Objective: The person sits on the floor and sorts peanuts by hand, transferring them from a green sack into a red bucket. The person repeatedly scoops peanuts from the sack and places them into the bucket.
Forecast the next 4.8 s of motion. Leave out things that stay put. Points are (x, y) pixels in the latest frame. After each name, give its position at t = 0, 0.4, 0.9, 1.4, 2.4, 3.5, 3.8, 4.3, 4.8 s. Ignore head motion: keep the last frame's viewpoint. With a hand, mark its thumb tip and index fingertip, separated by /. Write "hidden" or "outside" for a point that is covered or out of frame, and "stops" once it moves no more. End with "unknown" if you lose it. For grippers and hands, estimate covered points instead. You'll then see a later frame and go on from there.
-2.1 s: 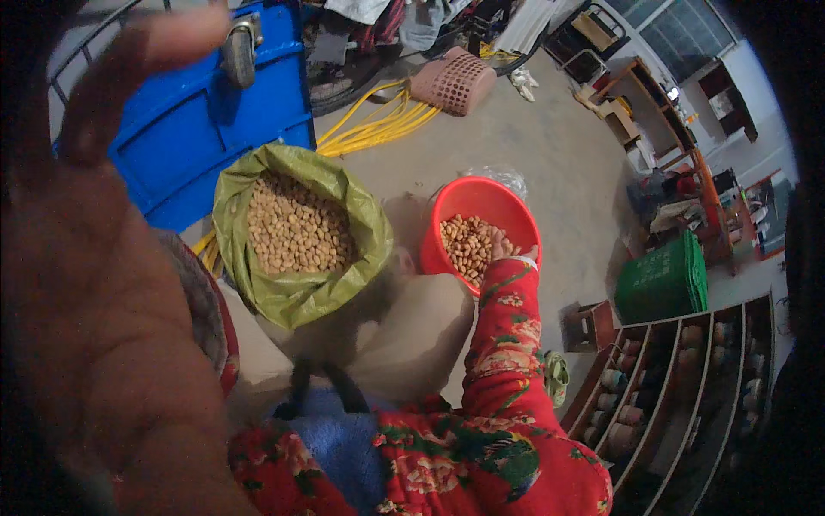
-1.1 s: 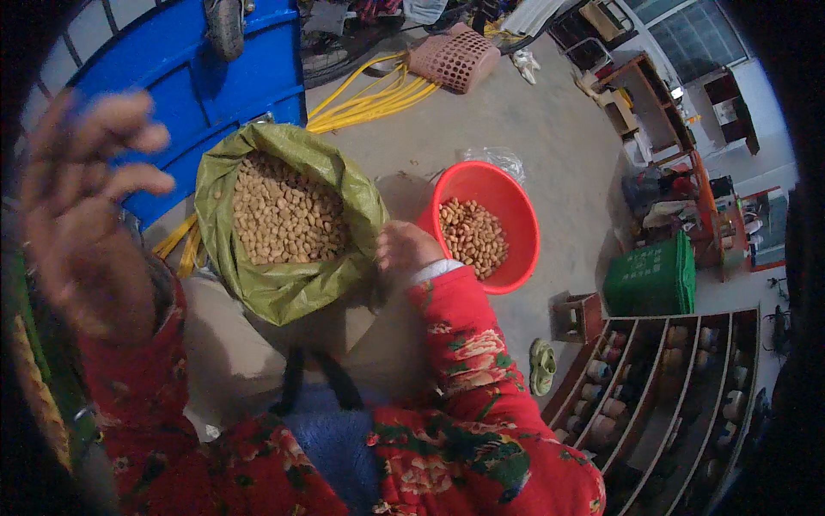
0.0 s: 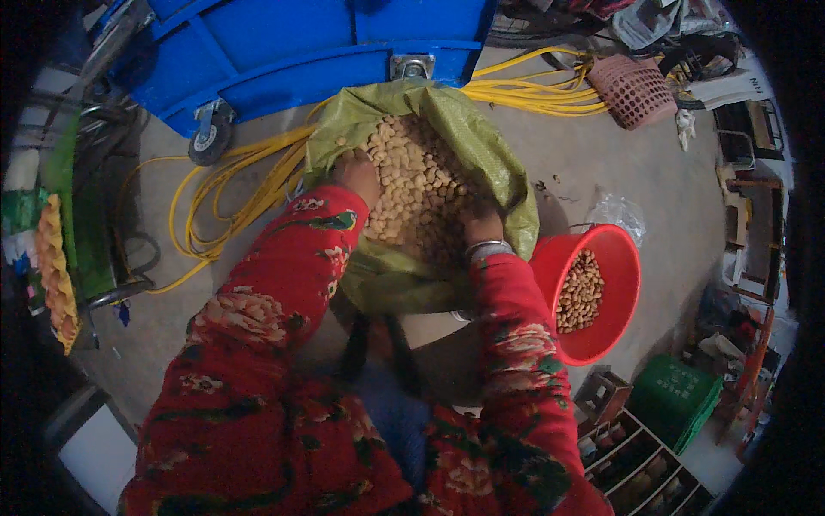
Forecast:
left hand: (367, 179)/(362, 160) (391, 133)/(378, 119) (408, 125)/(408, 109) (401, 124)/(399, 109) (391, 165)/(382, 136) (388, 244)/(398, 223) (394, 240)/(411, 230) (375, 172)/(384, 162) (375, 223)/(388, 201)
right hand: (465, 205)/(474, 198) (496, 199)/(500, 200) (489, 213)/(495, 198) (495, 199)/(508, 186) (411, 198)/(417, 159) (444, 268)/(446, 248) (452, 237)/(452, 220) (440, 225)/(439, 204) (437, 215)/(432, 208)

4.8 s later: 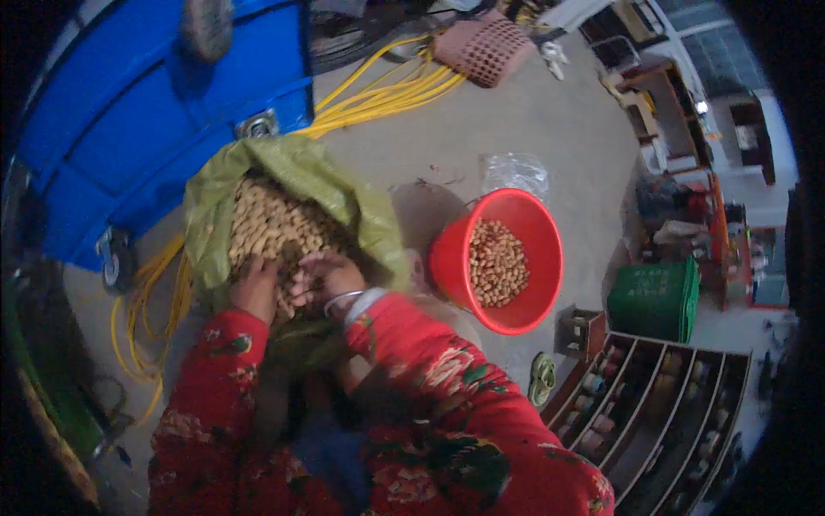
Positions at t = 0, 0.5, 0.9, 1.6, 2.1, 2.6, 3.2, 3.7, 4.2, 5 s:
left hand: (268, 294)/(271, 269) (278, 254)/(278, 239) (267, 266)/(263, 260) (267, 294)/(260, 266) (281, 280)/(288, 254) (262, 254)/(263, 242) (287, 286)/(284, 270) (223, 217)/(233, 227) (267, 260)/(270, 238) (278, 264)/(277, 254)
right hand: (311, 266)/(305, 261) (309, 273)/(302, 265) (298, 280)/(301, 257) (300, 275)/(302, 263) (324, 252)/(324, 237) (354, 281)/(346, 278) (321, 305)/(322, 283) (324, 264)/(316, 273) (343, 264)/(336, 251) (298, 302)/(293, 288)

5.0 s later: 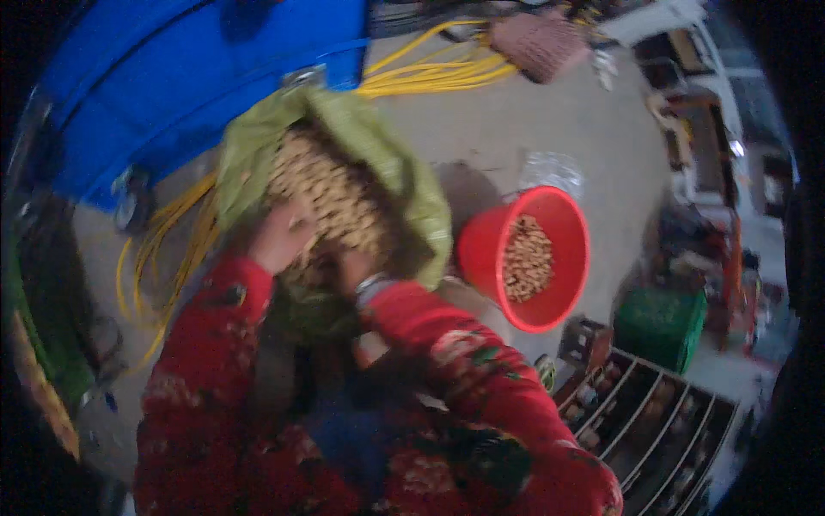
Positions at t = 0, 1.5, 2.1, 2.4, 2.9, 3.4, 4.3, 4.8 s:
left hand: (312, 225)/(312, 214) (399, 352)/(417, 344) (321, 290)/(326, 276) (286, 269)/(282, 262) (320, 260)/(303, 209) (307, 179)/(308, 156) (316, 255)/(323, 232) (312, 250)/(317, 239)
right hand: (324, 266)/(321, 251) (406, 268)/(372, 274) (472, 260)/(451, 252) (372, 264)/(366, 248) (356, 260)/(362, 237) (368, 257)/(362, 232) (363, 267)/(361, 258) (348, 237)/(338, 222)

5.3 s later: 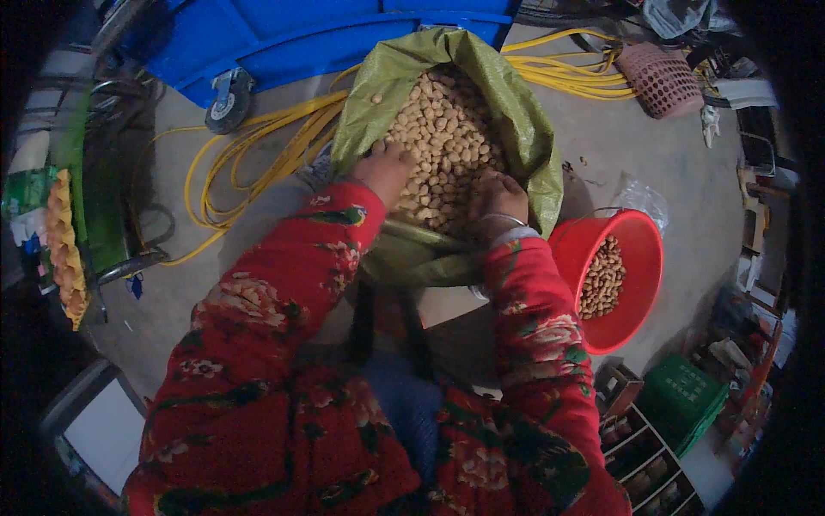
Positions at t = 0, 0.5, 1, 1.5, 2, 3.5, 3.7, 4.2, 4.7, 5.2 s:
handful of peanuts: hidden hidden hidden hidden hidden (513, 258) (485, 241) (466, 251) (471, 267) (504, 238)
left hand: (395, 176)/(403, 167) (435, 164)/(429, 165) (422, 215)/(438, 205) (419, 169)/(422, 154) (421, 190)/(435, 171) (400, 133)/(396, 147) (443, 153)/(441, 156) (417, 150)/(411, 120) (465, 182)/(481, 155) (398, 161)/(412, 152)
right hand: (487, 176)/(484, 174) (507, 177)/(495, 173) (492, 192)/(493, 178) (492, 191)/(490, 184) (464, 197)/(468, 185) (522, 234)/(511, 213) (502, 215)/(480, 208) (465, 215)/(454, 224) (468, 230)/(452, 242) (518, 207)/(500, 211)

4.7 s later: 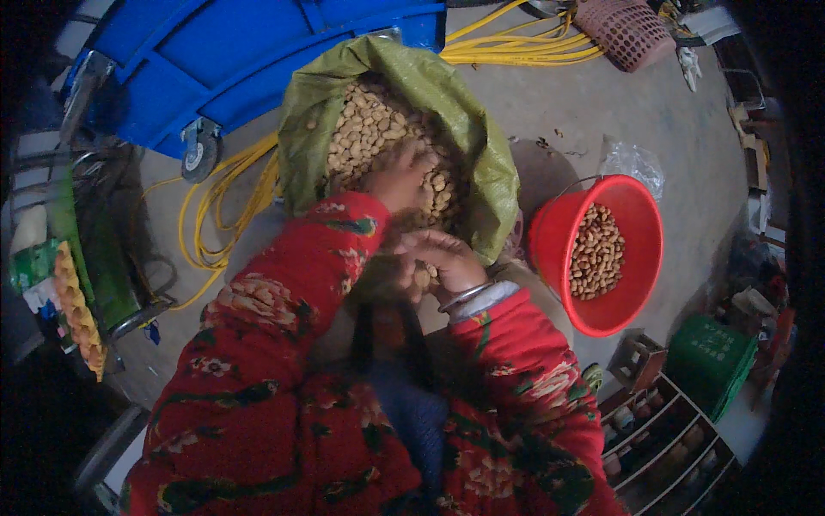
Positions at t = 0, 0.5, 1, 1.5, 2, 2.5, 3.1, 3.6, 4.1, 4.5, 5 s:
handful of peanuts: (423, 275) (456, 239) (465, 233) (440, 225) (453, 232) (465, 233) hidden hidden hidden (427, 218) (406, 209)
left hand: (422, 185)/(431, 154) (350, 179)/(363, 167) (323, 168)/(332, 153) (340, 151)/(339, 133) (351, 184)/(348, 174) (393, 183)/(392, 174) (414, 204)/(425, 184) (388, 192)/(388, 182) (325, 180)/(329, 181) (334, 187)/(342, 190) (407, 193)/(404, 187)
right hand: (412, 238)/(401, 252) (464, 203)/(446, 211) (467, 199)/(454, 206) (442, 200)/(435, 198) (452, 208)/(450, 202) (463, 212)/(461, 203) (434, 230)/(433, 222) (411, 224)/(418, 216) (415, 227)/(424, 219) (435, 195)/(416, 190) (416, 165)/(400, 175)

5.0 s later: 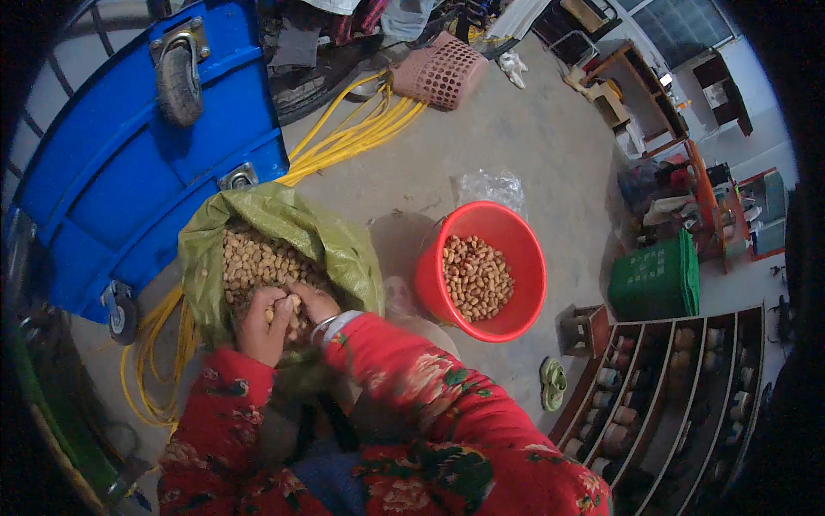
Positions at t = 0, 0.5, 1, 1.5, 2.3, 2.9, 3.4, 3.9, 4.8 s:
handful of peanuts: (297, 316) (306, 319) (295, 312) (309, 314) (317, 315) (318, 314) (314, 316) (293, 323) (297, 320)
left hand: (287, 303)/(284, 300) (300, 310)/(295, 298) (276, 313)/(273, 291) (319, 330)/(321, 308) (296, 304)/(299, 285) (246, 277)/(240, 265) (241, 288)/(240, 284) (273, 283)/(271, 284) (279, 287)/(280, 283)
right hand: (290, 279)/(282, 292) (297, 277)/(275, 292) (298, 278)/(278, 287) (309, 280)/(289, 286) (319, 284)/(299, 289) (320, 282)/(302, 287) (311, 287)/(302, 294) (281, 300)/(277, 297) (291, 293)/(286, 288)

